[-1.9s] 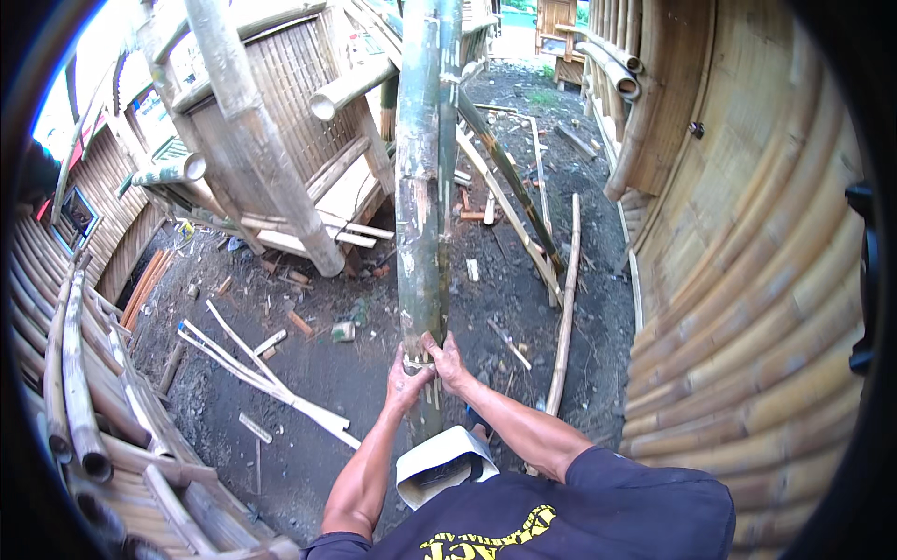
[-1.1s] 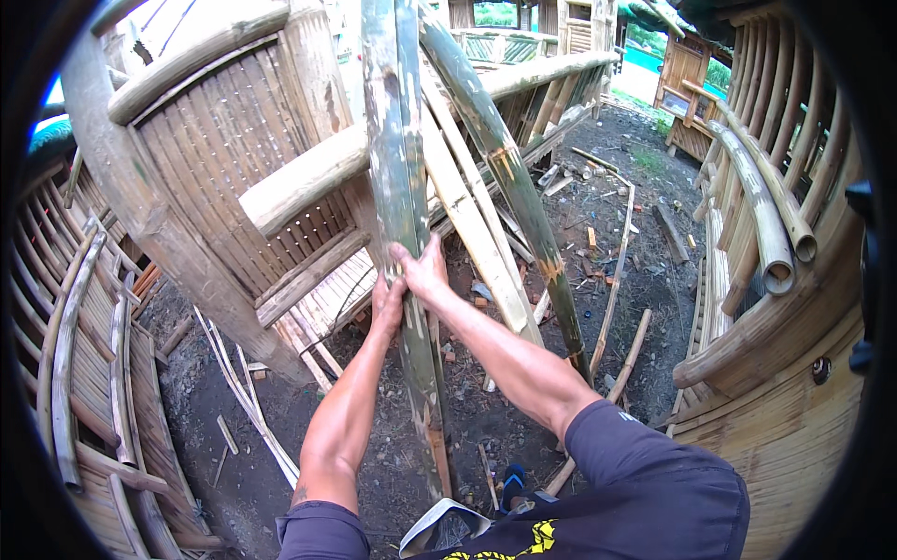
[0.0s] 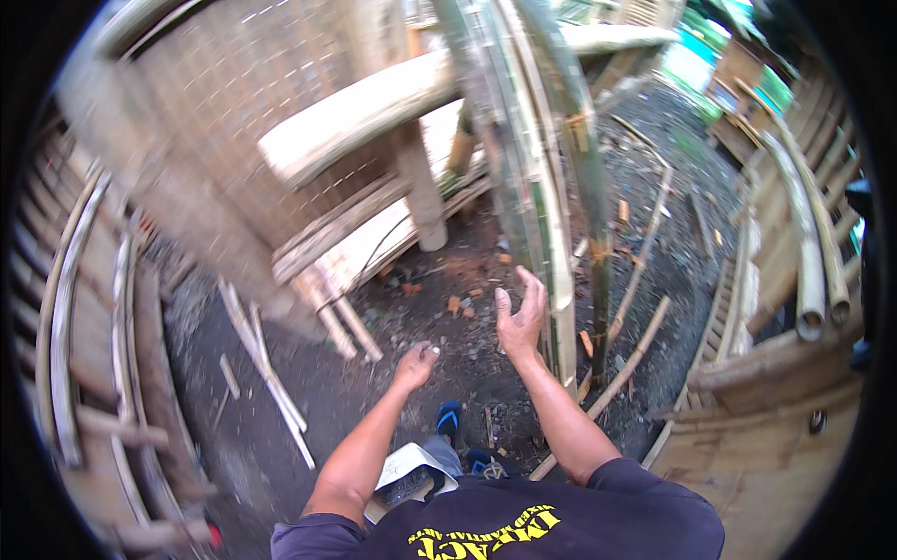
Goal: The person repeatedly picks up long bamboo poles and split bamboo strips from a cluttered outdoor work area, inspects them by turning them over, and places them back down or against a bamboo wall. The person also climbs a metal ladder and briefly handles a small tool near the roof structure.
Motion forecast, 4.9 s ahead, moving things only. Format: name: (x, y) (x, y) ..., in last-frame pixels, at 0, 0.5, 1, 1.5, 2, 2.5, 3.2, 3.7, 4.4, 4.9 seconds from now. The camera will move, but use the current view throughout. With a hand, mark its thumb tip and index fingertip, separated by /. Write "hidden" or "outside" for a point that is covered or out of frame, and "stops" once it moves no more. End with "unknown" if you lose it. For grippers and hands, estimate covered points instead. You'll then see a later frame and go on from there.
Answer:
left hand: (437, 351)/(426, 343) (328, 517)/(320, 509) outside outside outside unknown
right hand: (498, 293)/(518, 271) (338, 515)/(335, 506) outside outside unknown

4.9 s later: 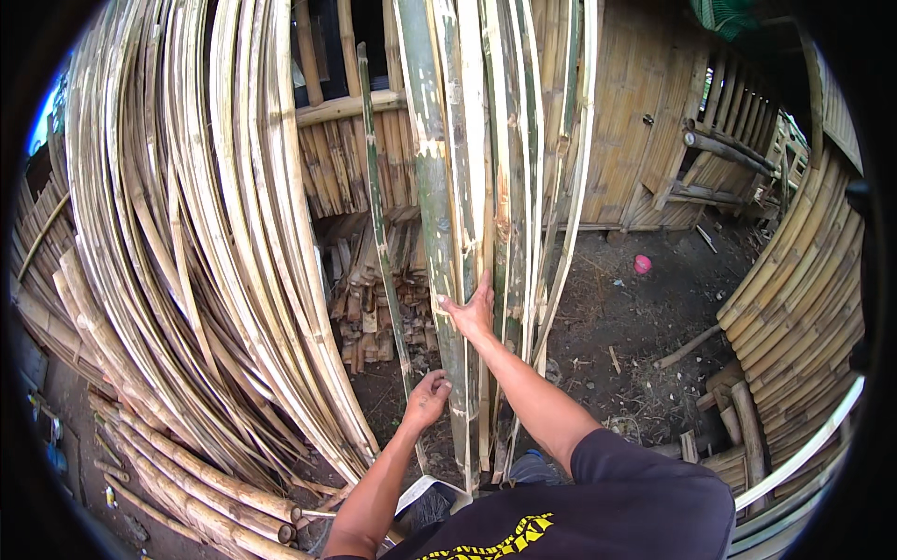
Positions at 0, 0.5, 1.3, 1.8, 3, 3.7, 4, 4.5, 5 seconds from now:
wide green split bamboo strip: (437, 238) (434, 211) (367, 187) (334, 294) (545, 414) (671, 335) (688, 297) (703, 243) (718, 219)
left hand: (450, 384)/(444, 369) (446, 305)/(425, 281) (444, 332)/(390, 311) (382, 385)/(298, 341) (486, 473)/(473, 460) (640, 352)/(625, 354) (667, 307)/(654, 311) (689, 251)/(680, 252) (708, 224)/(704, 223)
right hand: (446, 301)/(490, 271) (451, 295)/(489, 273) (453, 307)/(476, 274) (359, 366)/(345, 335) (503, 447)/(488, 441) (639, 346)/(624, 350) (665, 305)/(658, 307) (687, 251)/(682, 252) (703, 227)/(700, 225)

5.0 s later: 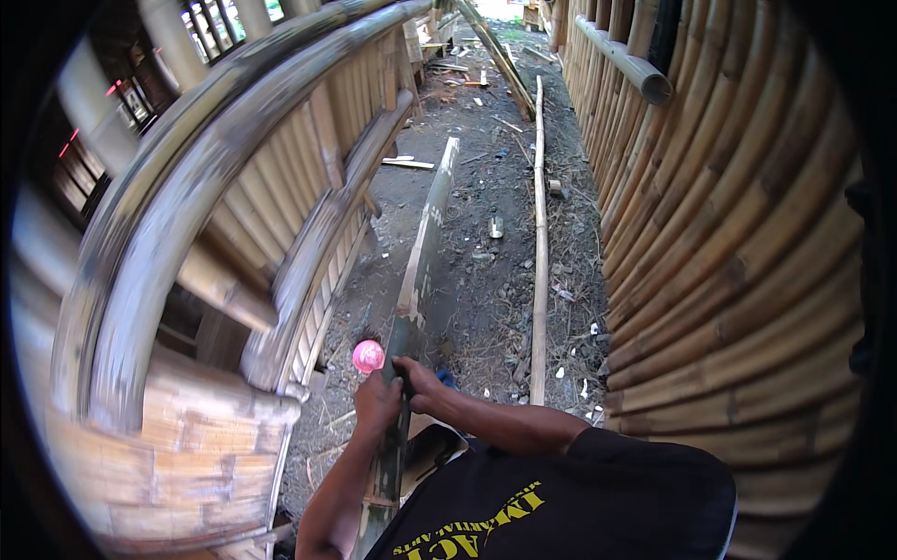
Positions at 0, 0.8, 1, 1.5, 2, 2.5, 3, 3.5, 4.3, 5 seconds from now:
wide green split bamboo strip: (406, 325) (467, 87) (475, 62) (468, 35) (468, 21) (483, 9) (492, 10) (495, 5) (505, 11) (518, 10)
left hand: (399, 381)/(386, 378) (449, 121)/(441, 125) (464, 88)/(458, 90) (460, 53)/(455, 56) (465, 33)/(461, 35) (481, 22)/(480, 27) (488, 22)/(489, 27) (496, 29)/(500, 34) (513, 35)/(513, 36) (524, 29)/(523, 31)
right hand: (393, 358)/(383, 366) (448, 121)/(443, 126) (462, 90)/(458, 94) (458, 57)/(458, 60) (464, 35)/(464, 35) (482, 23)/(484, 22) (490, 21)/(492, 19) (494, 15)/(497, 14) (511, 46)/(519, 46) (519, 40)/(527, 44)

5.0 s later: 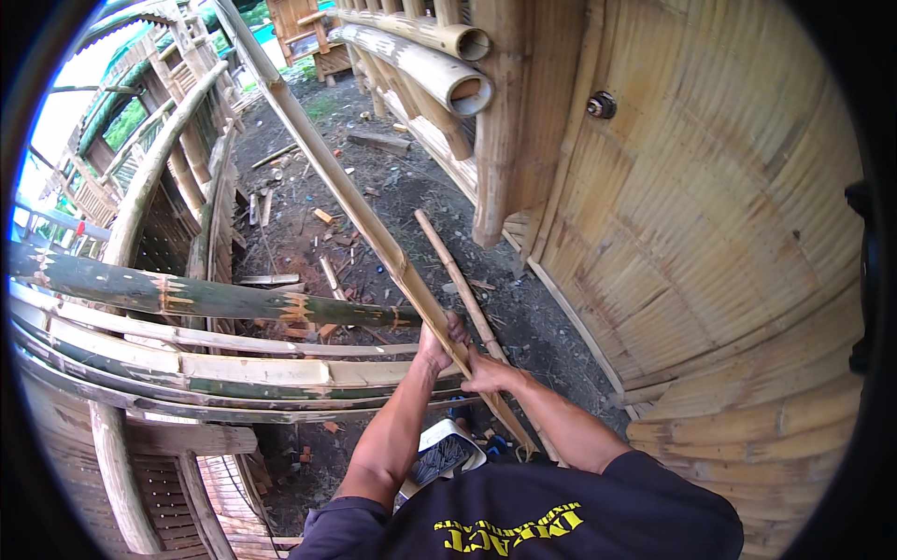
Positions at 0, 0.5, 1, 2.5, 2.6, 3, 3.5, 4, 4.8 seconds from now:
wide green split bamboo strip: (392, 259) (422, 287) (405, 319) (267, 281) (265, 280) (225, 276) (225, 276) hidden hidden
left hand: (444, 308)/(449, 326) (464, 323)/(479, 332) (445, 344)/(468, 343) (307, 294)/(307, 298) (317, 303)/(316, 307) (353, 417)/(359, 416) (411, 546)/(410, 539) outside outside
right hand: (464, 386)/(474, 349) (484, 402)/(501, 366) (487, 412)/(498, 379) (333, 304)/(330, 268) (335, 304)/(333, 266) (325, 409)/(320, 407) (415, 533)/(413, 532) outside outside

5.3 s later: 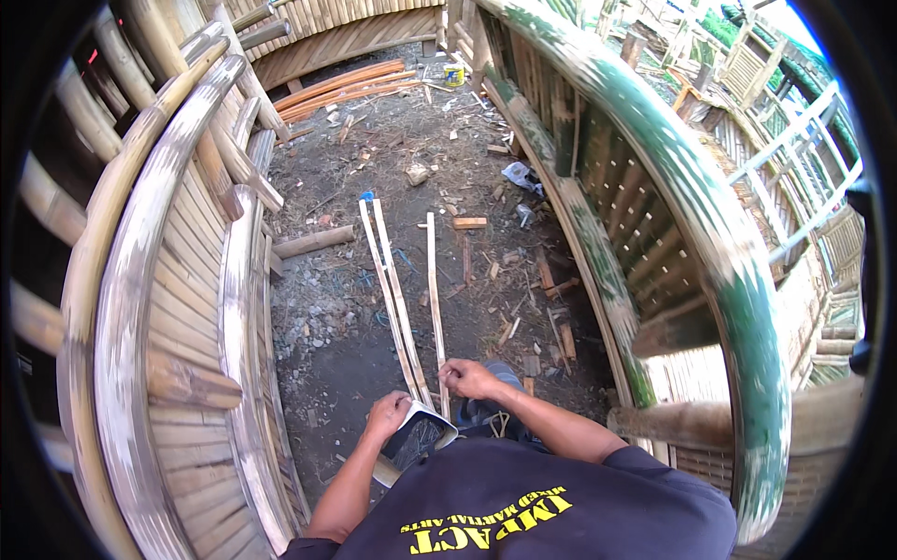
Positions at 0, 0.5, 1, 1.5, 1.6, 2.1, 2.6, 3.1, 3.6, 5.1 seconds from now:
left hand: (408, 399)/(405, 394) (401, 233)/(386, 228) (364, 125)/(359, 128) (329, 109)/(327, 115) (329, 100)/(325, 106) (308, 75)/(304, 81) (212, 26)/(204, 27) (190, 48)/(183, 50) (214, 20)/(210, 19) (288, 71)/(292, 75)
right hand: (446, 381)/(444, 378) (411, 218)/(409, 220) (367, 128)/(369, 131) (339, 108)/(338, 111) (336, 101)/(337, 104) (307, 77)/(306, 79) (262, 88)/(262, 92) (236, 107)/(236, 111) (234, 104)/(234, 109) (286, 70)/(288, 73)

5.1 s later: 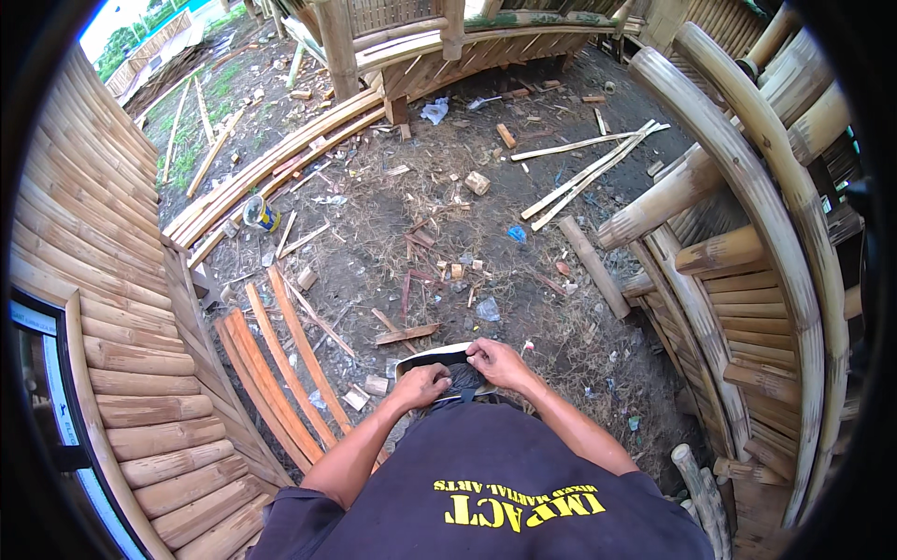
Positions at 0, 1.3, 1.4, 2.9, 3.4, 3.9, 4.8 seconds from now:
left hand: (448, 381)/(445, 374) (415, 390)/(414, 385) (414, 387)/(412, 381) (339, 261)/(344, 264) (262, 172)/(266, 173) (223, 151)/(225, 154) (207, 97)/(207, 102)
right hand: (471, 360)/(474, 353) (431, 367)/(432, 359) (430, 364)/(431, 356) (341, 243)/(344, 245) (287, 187)/(291, 190) (230, 147)/(232, 148) (214, 91)/(213, 96)

